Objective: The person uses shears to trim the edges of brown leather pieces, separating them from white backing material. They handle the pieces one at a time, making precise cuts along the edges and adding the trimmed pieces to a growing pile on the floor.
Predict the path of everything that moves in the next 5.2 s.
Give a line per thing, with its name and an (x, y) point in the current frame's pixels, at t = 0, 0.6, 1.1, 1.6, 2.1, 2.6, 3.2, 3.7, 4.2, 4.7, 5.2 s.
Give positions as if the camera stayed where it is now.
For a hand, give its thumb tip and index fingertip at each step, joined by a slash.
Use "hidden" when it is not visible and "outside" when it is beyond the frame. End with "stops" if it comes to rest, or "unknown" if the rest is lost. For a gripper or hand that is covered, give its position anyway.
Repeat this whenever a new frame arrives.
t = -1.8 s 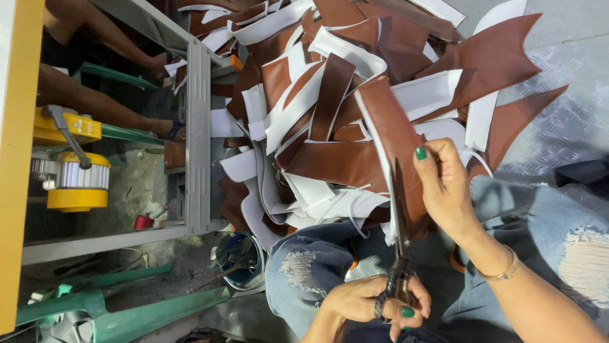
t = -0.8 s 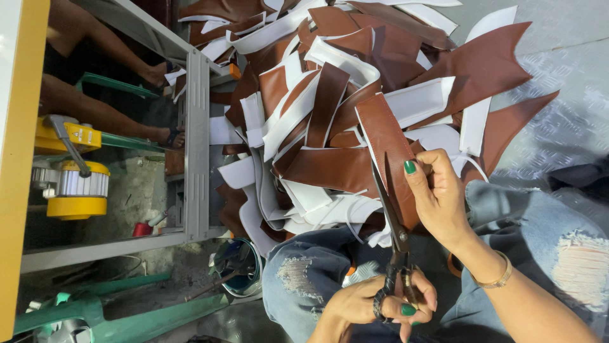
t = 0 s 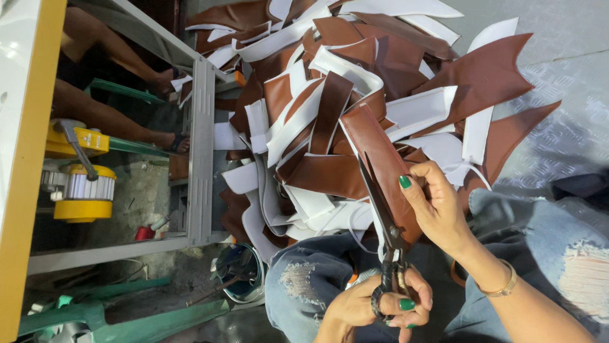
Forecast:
large black-handled shears: (392, 234) (408, 247) (412, 247) (413, 252) (410, 241) (403, 236) (389, 230) (378, 229) (374, 219) (326, 174) (295, 154)
narrow brown leather strip with white backing: (385, 171) (409, 175) (420, 169) (415, 173) (404, 182) (399, 190) (396, 200) (391, 203) (396, 201) (399, 188) (498, 134)
left hand: (406, 306)/(422, 308) (420, 306)/(422, 289) (423, 303)/(423, 282) (428, 323)/(438, 321) (431, 317)/(442, 316) (424, 313)/(434, 307) (412, 300)/(426, 289) (403, 290)/(415, 278) (402, 274)/(412, 276) (352, 208)/(361, 210) (316, 162)/(325, 162)
right hand: (404, 182)/(408, 182) (421, 174)/(419, 174) (430, 172)/(425, 183) (425, 177)/(417, 178) (415, 184)/(403, 172) (409, 193)/(395, 188) (401, 198)/(393, 202) (398, 203)/(388, 202) (399, 198)/(390, 192) (409, 183)/(407, 182) (492, 110)/(536, 97)

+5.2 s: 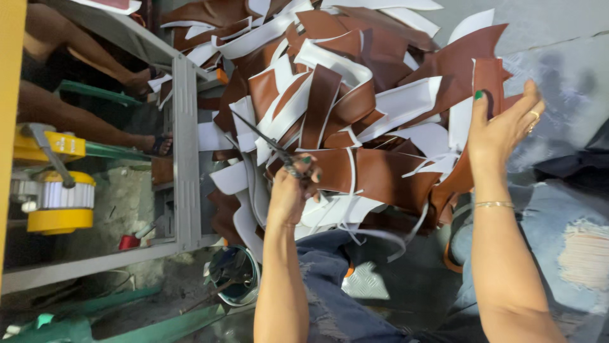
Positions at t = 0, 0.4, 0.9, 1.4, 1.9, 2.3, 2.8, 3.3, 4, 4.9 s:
large black-handled shears: (282, 154) (275, 155) (275, 155) (265, 166) (334, 175) (404, 199) (401, 196) (397, 197) (385, 193) (397, 197)
narrow brown leather strip with white backing: (481, 124) (498, 129) stops
long stitched brown leather strip with white backing: (320, 105) (320, 105) (320, 105) (319, 113) (421, 117) (461, 113) (463, 118) (461, 121) (496, 106) (476, 121)
left hand: (304, 161)/(313, 161) (306, 164)/(314, 165) (304, 162)/(313, 162) (286, 165)/(299, 163) (364, 209)/(367, 196) (421, 272)/(429, 254) (422, 268)/(435, 248) (412, 272)/(435, 252) (401, 263)/(422, 248) (421, 270)/(431, 259)
right hand: (474, 100)/(515, 86) (367, 136)/(380, 124) (328, 129)/(345, 131) (329, 101)/(333, 98) (459, 98)/(449, 86) (469, 121)/(474, 105) (463, 128)/(472, 107) (460, 133)/(466, 113) (492, 116)/(502, 93) (469, 136)/(477, 115)

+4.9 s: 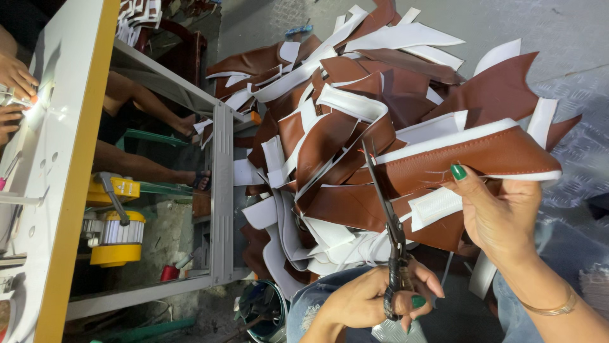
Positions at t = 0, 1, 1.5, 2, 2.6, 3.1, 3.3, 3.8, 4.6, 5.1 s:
large black-handled shears: (395, 231) (421, 322) (423, 312) (419, 305) (407, 278) (408, 274) (410, 276) (413, 279) (414, 284) (410, 278)
long stitched brown leather strip with white backing: (462, 157) (466, 181) (453, 190) (448, 192) (439, 165) (440, 161) (444, 160) (445, 160) (454, 163) (451, 165)
left hand: (417, 309)/(433, 297) outside outside outside (405, 339)/(404, 324) (412, 331)/(412, 309) (414, 332)/(416, 309) (412, 333)/(422, 320) (415, 331)/(424, 319) (411, 325)/(402, 309)
right hand: (462, 171)/(468, 150) (480, 213)/(455, 157) (465, 225)/(439, 168) (461, 224)/(439, 171) (457, 146)/(446, 122) (458, 146)/(465, 133) (464, 144)/(472, 132) (462, 147)/(470, 134) (484, 131)/(464, 121) (462, 139)/(460, 131)

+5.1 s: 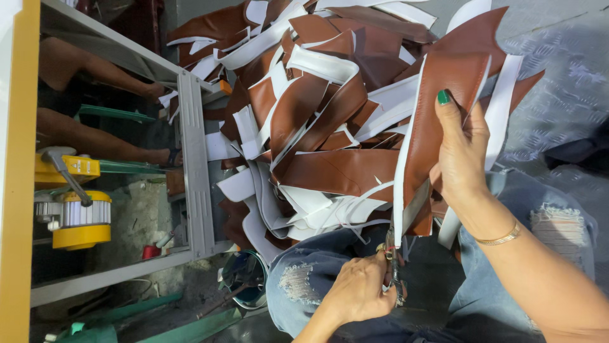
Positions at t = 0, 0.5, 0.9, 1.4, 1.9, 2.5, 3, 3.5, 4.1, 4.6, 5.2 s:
large black-handled shears: (392, 243) (393, 246) (398, 248) (398, 248) (402, 248) (393, 238) (390, 234) (389, 233) (382, 227) (386, 248) (396, 248)
long stitched brown leather strip with white backing: (431, 129) (433, 131) (427, 133) (418, 144) (416, 148) (398, 156) (391, 160) (389, 162) (384, 169) (405, 155) (412, 156)
left hand: (393, 287)/(384, 272) (394, 288)/(401, 274) (403, 301)/(413, 295) (404, 314)/(417, 310) (411, 321)/(418, 324) (408, 312)/(416, 307) (396, 310)/(419, 301) (404, 301)/(419, 303) (396, 303)/(415, 299) (392, 316)/(409, 309) (406, 320)/(412, 318)
right hand: (443, 99)/(441, 91) (446, 99)/(448, 85) (440, 101)/(441, 88) (424, 111)/(423, 96) (420, 113)/(419, 100) (391, 133)/(386, 119) (385, 143)/(380, 130) (384, 145)/(379, 131) (384, 152)/(368, 141) (409, 115)/(403, 96) (416, 116)/(403, 99)

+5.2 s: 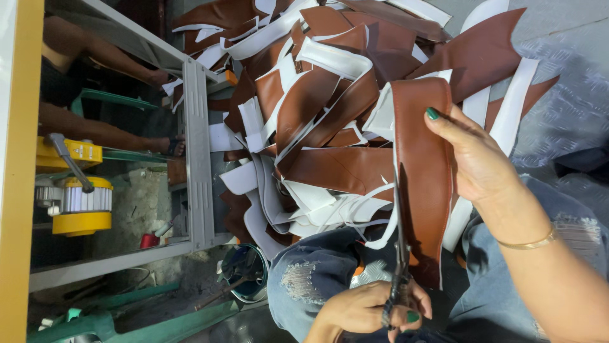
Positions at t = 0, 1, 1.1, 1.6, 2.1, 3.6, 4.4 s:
large black-handled shears: (402, 250) (402, 246) (403, 244) (399, 239) (392, 231) (373, 241) (397, 237)
long stitched brown leather strip with white backing: (423, 157) (416, 143) (416, 144) (408, 142) (399, 146) (430, 111) (425, 101)
left hand: (410, 322)/(416, 321) (411, 314)/(418, 316) (411, 319)/(422, 316) (414, 312)/(423, 307) (406, 298)/(419, 294) (378, 290)/(387, 273) (402, 291)/(405, 270)
right hand: (430, 117)/(417, 99) (422, 122)/(415, 105) (423, 122)/(417, 103) (414, 128)/(407, 116) (404, 139)/(400, 122) (434, 127)/(428, 95) (434, 137)/(426, 116)

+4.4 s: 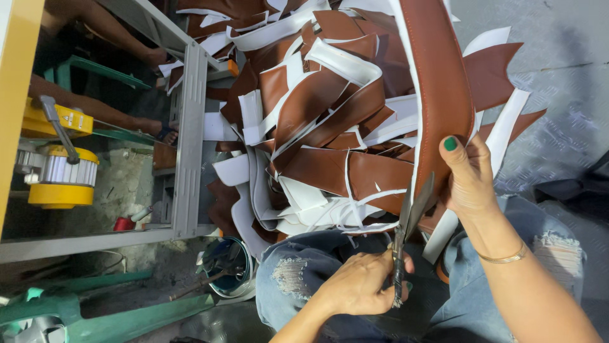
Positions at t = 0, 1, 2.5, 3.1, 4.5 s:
large black-handled shears: (400, 238) (392, 234) (401, 227) (407, 220) (396, 223)
long stitched brown leather strip with white backing: (443, 110) (447, 110) (439, 107) (428, 115) (416, 115)
left hand: (402, 290)/(404, 270) (394, 283)/(392, 264) (404, 284)/(409, 269) (412, 285)/(421, 270) (402, 277)/(406, 261)
right hand: (449, 145)/(441, 124) (452, 140)/(443, 123) (438, 143)/(436, 126) (432, 151)/(430, 133) (431, 155)/(421, 128)

